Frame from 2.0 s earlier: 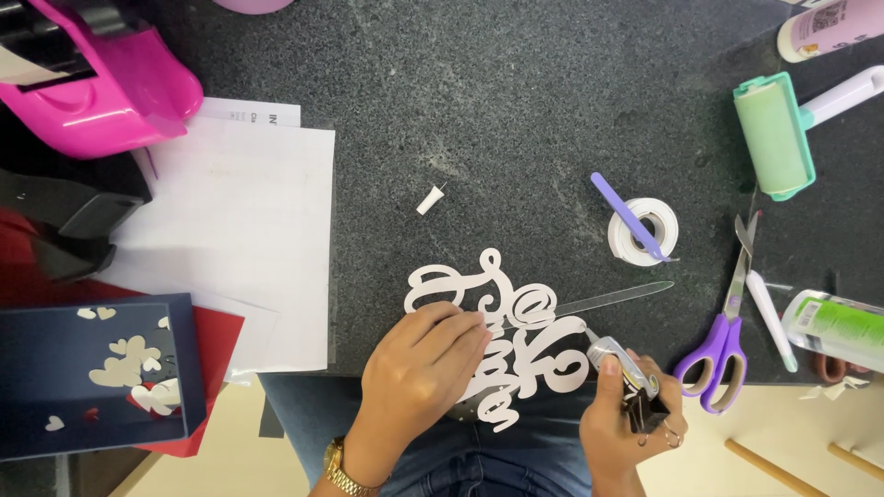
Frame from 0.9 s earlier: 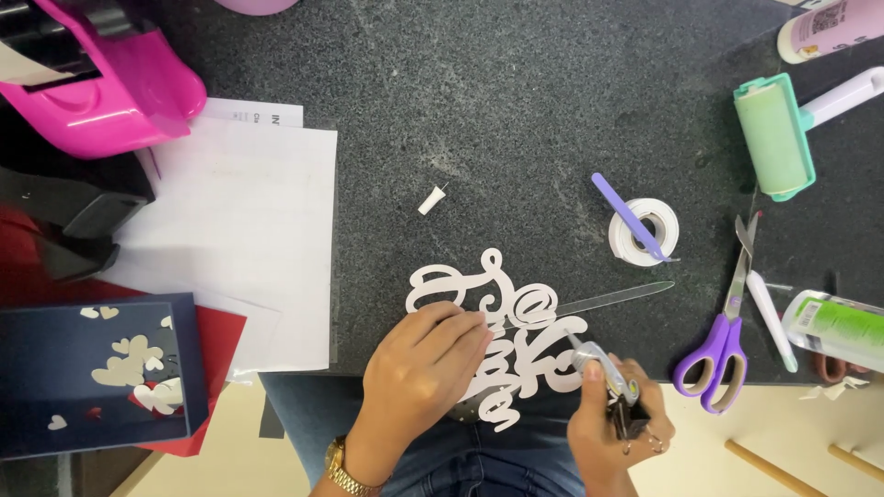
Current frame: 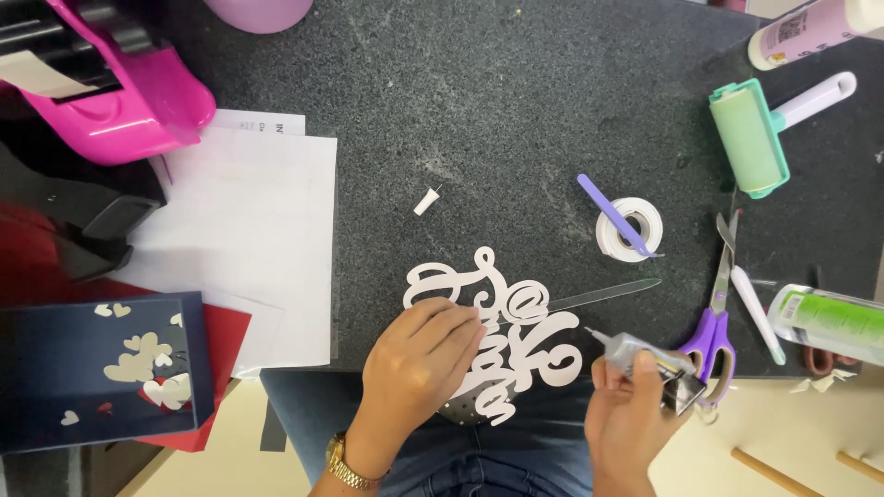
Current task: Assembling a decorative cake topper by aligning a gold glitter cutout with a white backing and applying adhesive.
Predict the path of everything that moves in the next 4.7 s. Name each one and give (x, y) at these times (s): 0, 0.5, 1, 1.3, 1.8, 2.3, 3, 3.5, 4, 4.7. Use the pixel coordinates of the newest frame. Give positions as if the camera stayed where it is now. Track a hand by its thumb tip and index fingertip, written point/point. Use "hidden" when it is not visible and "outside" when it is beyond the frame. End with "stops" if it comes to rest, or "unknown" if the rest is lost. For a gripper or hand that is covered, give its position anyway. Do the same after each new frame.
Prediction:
silver glue tube with binder clip: (649, 366) (665, 356) outside outside outside outside outside outside outside outside
small white glue cap: (425, 202) (425, 202) outside outside outside outside outside outside outside outside
left hand: (481, 323)/(476, 327) (463, 338)/(466, 324) (531, 327)/(528, 319) outside outside outside outside outside outside outside
right hand: (638, 353)/(660, 358) (686, 345)/(663, 359) (824, 496)/(782, 473) outside outside outside outside outside outside outside

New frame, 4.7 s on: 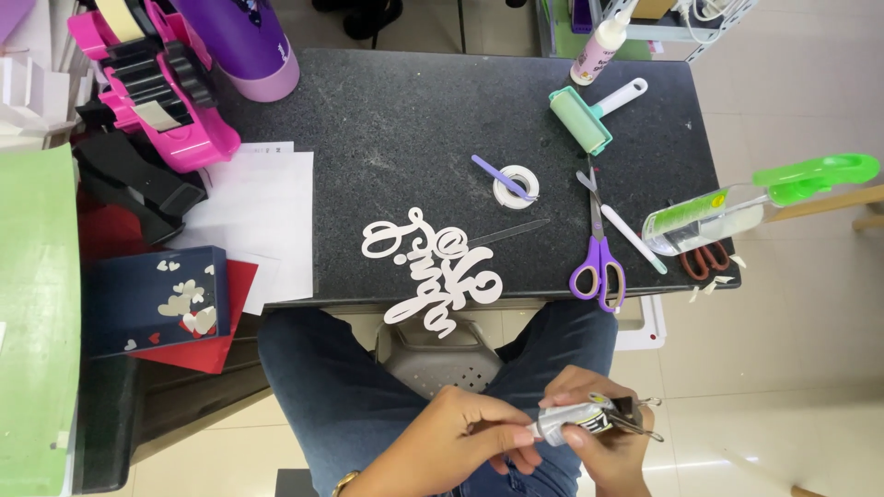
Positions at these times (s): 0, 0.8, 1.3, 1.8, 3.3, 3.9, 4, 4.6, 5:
white script lettering cutout: (434, 271) (434, 271) (434, 271) (434, 271) (409, 243) (414, 207) stops
silver glue tube with binder clip: (576, 420) (564, 473) (571, 277) (575, 174) (573, 190) stops
small white glue cap: (533, 431) hidden hidden hidden (592, 209) stops
clear acrylic stick: (508, 232) (508, 232) (508, 232) (508, 232) (498, 241) (461, 281) (459, 283) (452, 286) (448, 283)
left hand: (533, 430)/(538, 449) (525, 435)/(539, 392) unknown
right hand: (566, 425)/(557, 397) (561, 483)/(545, 464) (825, 353)/(843, 347) (565, 184)/(585, 179) (514, 285)/(514, 260) (472, 312)/(468, 297) (470, 314)/(469, 302) (458, 315)/(455, 308) (454, 309)/(452, 301)

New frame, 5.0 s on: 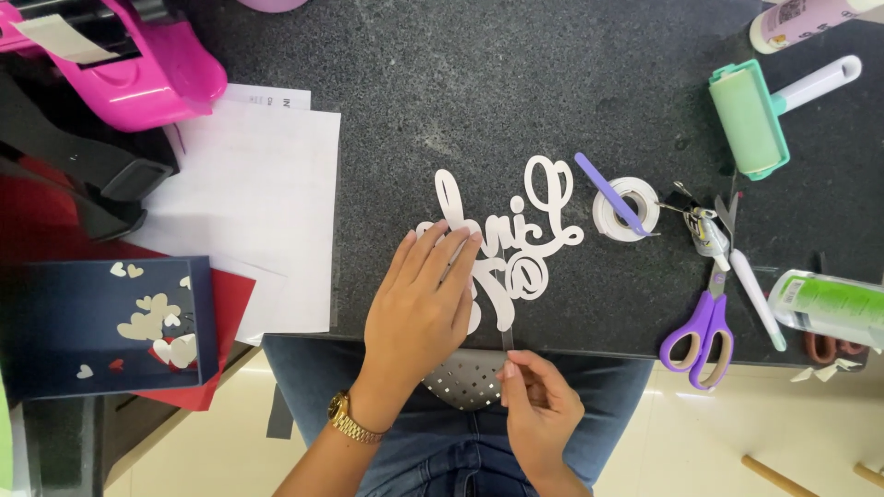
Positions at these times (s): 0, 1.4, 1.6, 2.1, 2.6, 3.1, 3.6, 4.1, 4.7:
left hand: (463, 273)/(478, 237) (463, 276)/(492, 242) (464, 276)/(492, 244) (463, 274)/(492, 243) (463, 274)/(491, 242) (465, 274)/(493, 242) (465, 273)/(493, 241) (494, 265)/(488, 244) (490, 266)/(490, 161)
right hand: (509, 366)/(507, 356) (506, 362)/(504, 350) (505, 361)/(505, 349) (506, 361)/(504, 349) (509, 361)/(508, 348) (506, 362)/(508, 332) (506, 374)/(505, 325) (515, 369)/(501, 319) (511, 370)/(507, 327)

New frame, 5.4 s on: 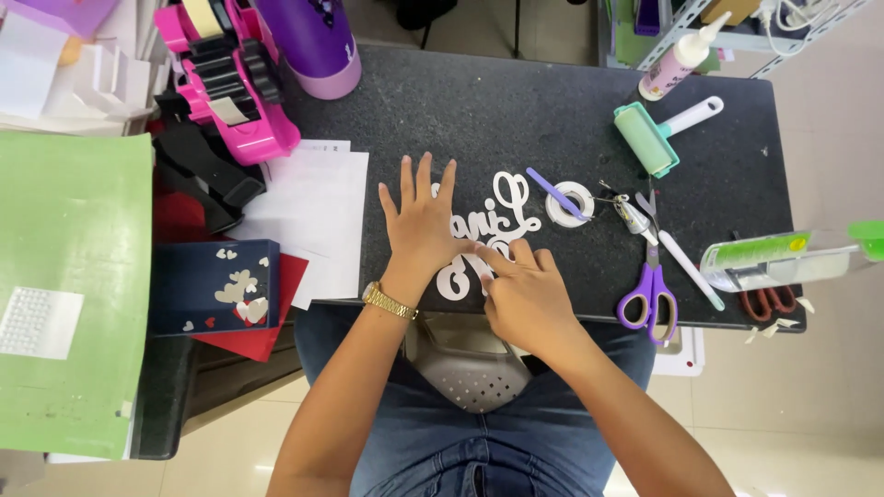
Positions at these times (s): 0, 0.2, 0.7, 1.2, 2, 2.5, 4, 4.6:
left hand: (480, 254)/(452, 167) (482, 257)/(454, 171) (476, 242)/(471, 149) (464, 223)/(487, 152) (461, 214)/(455, 173) (464, 248)/(483, 233) (488, 260)/(479, 229) (489, 267)/(483, 233)
right hand: (493, 297)/(488, 288) (486, 309)/(488, 291) (496, 313)/(490, 289) (497, 317)/(491, 287) (499, 310)/(492, 289) (497, 309)/(493, 288) (516, 314)/(493, 293) (513, 313)/(497, 290)

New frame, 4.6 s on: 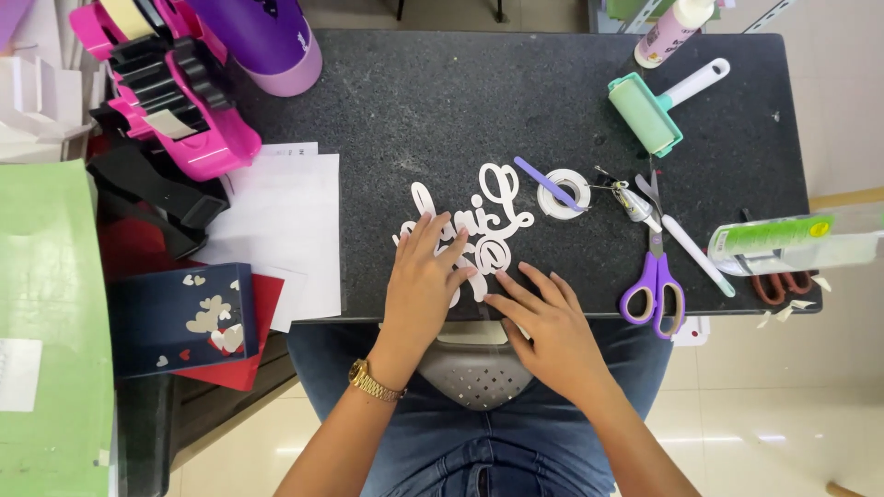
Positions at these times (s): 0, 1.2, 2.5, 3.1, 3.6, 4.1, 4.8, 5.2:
left hand: (477, 270)/(468, 233) (473, 276)/(472, 239) (488, 286)/(480, 236) (491, 277)/(476, 237) (485, 288)/(466, 242) (490, 303)/(465, 232) (489, 303)/(458, 226) (501, 309)/(471, 238)
right hand: (506, 320)/(487, 297) (495, 315)/(485, 290) (549, 303)/(539, 285) (523, 311)/(518, 282) (498, 300)/(491, 272) (490, 285)/(475, 247) (492, 293)/(478, 246) (494, 292)/(481, 252)

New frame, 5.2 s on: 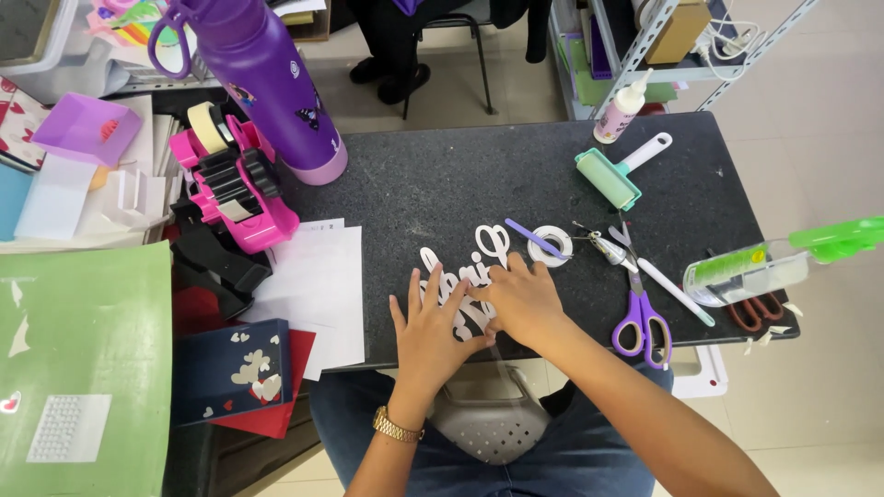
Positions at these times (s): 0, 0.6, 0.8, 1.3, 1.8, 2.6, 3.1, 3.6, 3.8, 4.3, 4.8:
left hand: (495, 341)/(466, 283) (494, 346)/(465, 283) (494, 347)/(465, 283) (498, 346)/(467, 282) (469, 321)/(470, 293) (462, 311)/(475, 294) (465, 308)/(476, 292) (465, 308)/(476, 291) (465, 310)/(476, 291) (470, 313)/(475, 292) (482, 312)/(472, 287)
right hand: (490, 329)/(477, 296) (489, 327)/(476, 295) (502, 305)/(485, 292) (507, 328)/(488, 324) (508, 332)/(487, 326) (508, 337)/(488, 326) (516, 346)/(495, 335) (518, 346)/(494, 336) stops

